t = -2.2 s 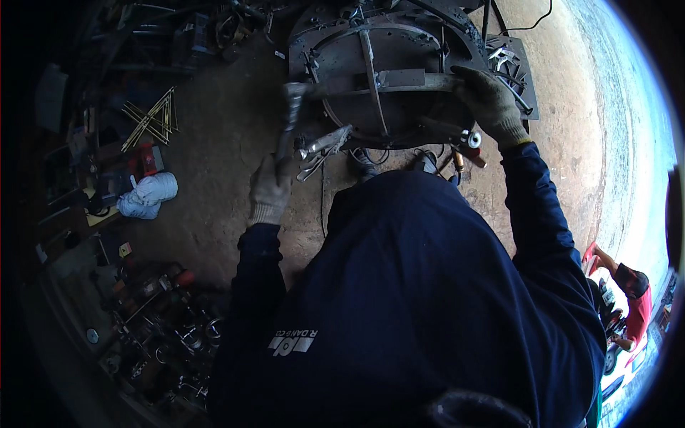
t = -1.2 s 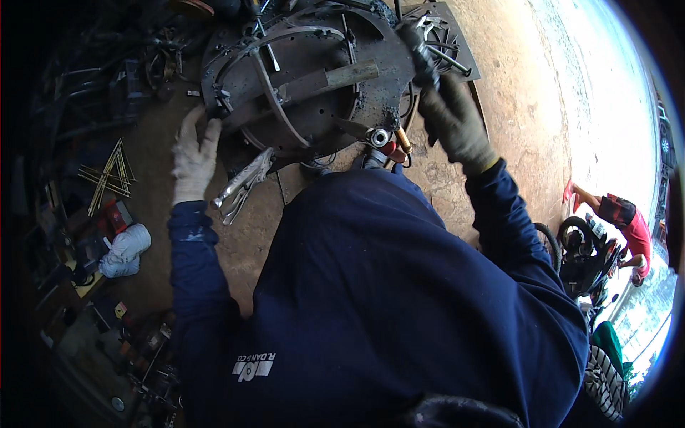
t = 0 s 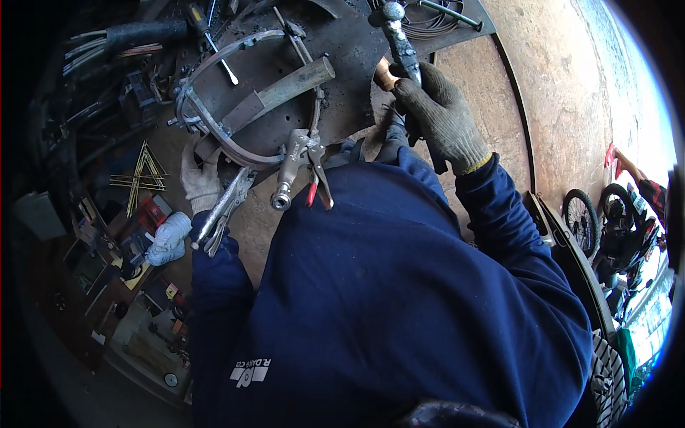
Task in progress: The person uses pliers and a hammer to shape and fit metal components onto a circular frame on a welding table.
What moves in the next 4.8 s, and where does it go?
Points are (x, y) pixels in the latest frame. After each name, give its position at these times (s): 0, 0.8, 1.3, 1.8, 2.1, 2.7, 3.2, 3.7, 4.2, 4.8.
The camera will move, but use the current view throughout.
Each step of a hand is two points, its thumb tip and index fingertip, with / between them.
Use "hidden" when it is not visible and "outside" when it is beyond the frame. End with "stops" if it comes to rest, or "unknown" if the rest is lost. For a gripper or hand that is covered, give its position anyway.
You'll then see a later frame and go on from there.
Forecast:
ball-peen hammer: (404, 51) (436, 65) (467, 59) (395, 54) (378, 71) (396, 43) (386, 47) (389, 54) (373, 69) (392, 11)
pale flat wedge bar: (296, 83) (296, 83) (296, 83) (296, 83) (312, 69) (294, 73) (294, 73) (294, 73) (301, 72) (295, 81)
left hand: (217, 146)/(200, 136) (219, 134)/(207, 126) (218, 136)/(209, 125) (221, 136)/(207, 127) (220, 136)/(209, 127) (229, 146)/(215, 135) (228, 143)/(214, 134) (224, 139)/(212, 130) (224, 138)/(211, 129) (221, 136)/(204, 130)
right hand: (397, 83)/(396, 80) (403, 135)/(383, 93) (414, 152)/(393, 90) (401, 98)/(405, 94) (390, 105)/(410, 104) (400, 93)/(396, 78) (390, 89)/(399, 86) (395, 88)/(404, 88) (386, 96)/(404, 89) (387, 55)/(390, 60)

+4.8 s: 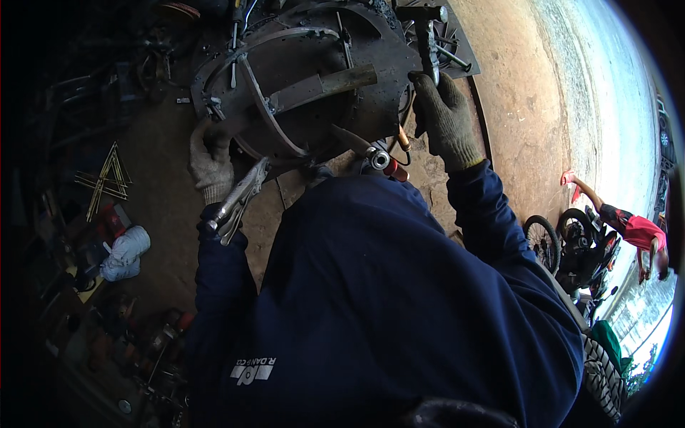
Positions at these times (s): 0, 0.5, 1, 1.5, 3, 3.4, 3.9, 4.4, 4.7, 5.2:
ball-peen hammer: (426, 45) (408, 63) (399, 73) (410, 68) (395, 27) hidden hidden hidden hidden hidden
pale flat wedge bar: (342, 81) (342, 81) (342, 81) (342, 81) (342, 81) (342, 81) (342, 81) (348, 84) (347, 93) (338, 96)
dark flat wedge bar: hidden hidden hidden hidden (157, 75) (206, 139) (222, 127) (227, 132) stops
left hand: (226, 132)/(206, 123) (198, 104)/(185, 90) (352, 23)/(319, 41) (356, 25)/(326, 44) (158, 49)/(163, 43) (192, 157)/(190, 147) (208, 150)/(202, 143) (209, 137)/(211, 132) (212, 140)/(215, 136) (213, 133)/(215, 127)
right hand: (417, 79)/(412, 85) (419, 98)/(421, 88) (414, 106)/(417, 86) (422, 102)/(426, 84) (417, 61)/(420, 48) outside outside (374, 74)/(378, 76) (374, 77)/(379, 80) (383, 65)/(390, 65)

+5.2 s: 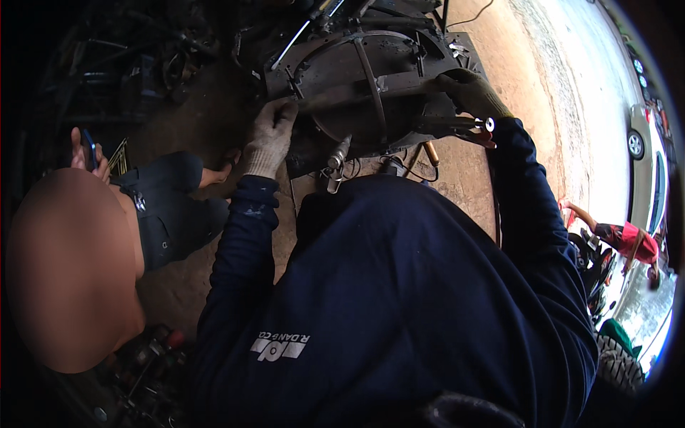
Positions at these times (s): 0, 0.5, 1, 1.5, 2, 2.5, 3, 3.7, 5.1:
grey knit work glove: hidden hidden hidden hidden hidden (321, 255) (420, 216) (301, 131) (311, 125)
left hand: (291, 105)/(286, 105) (260, 155)/(258, 150) (323, 227)/(316, 218) (388, 196)/(400, 174) (264, 233)/(310, 216) (269, 264)/(294, 241) (429, 247)/(399, 215) (306, 128)/(289, 121) (307, 123)/(287, 111)
right hand: (443, 76)/(442, 80) (457, 221)/(454, 228) (449, 204)/(442, 197) (442, 276)/(412, 210) (429, 284)/(378, 236) (454, 245)/(440, 213) (444, 247)/(422, 227) (565, 118)/(523, 77) (315, 55)/(309, 55)

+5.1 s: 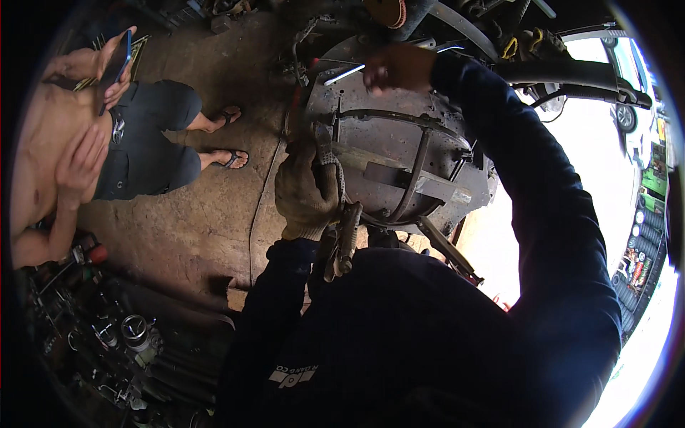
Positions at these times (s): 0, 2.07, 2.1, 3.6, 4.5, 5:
grey knit work glove: (330, 166) (329, 180) (332, 178) (316, 161) (318, 161) (324, 161)
right hand: (372, 90)/(367, 85) (434, 74)/(435, 71) (452, 90)/(454, 89) (393, 171)/(375, 155) (439, 100)/(436, 85) (449, 93)/(451, 81)

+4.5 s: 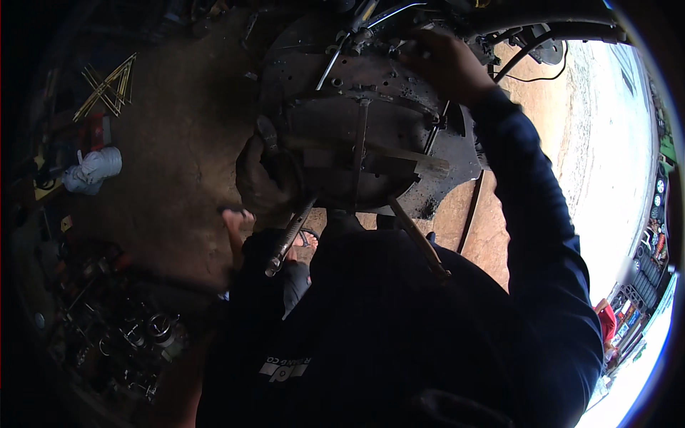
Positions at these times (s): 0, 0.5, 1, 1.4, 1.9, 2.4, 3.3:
grey knit work glove: (277, 153) (280, 153) (288, 163) (289, 162) (287, 161) (287, 159) (277, 155)
long screwdriver: (338, 51) (338, 51) (338, 51) (340, 49) (361, 55) (361, 60) (361, 48)
right hand: (398, 64)/(398, 49) (422, 55)/(424, 42) (359, 48)/(353, 45) (352, 46)/(340, 39) (348, 46)/(333, 44) (346, 50)/(333, 42) (398, 150)/(387, 137)

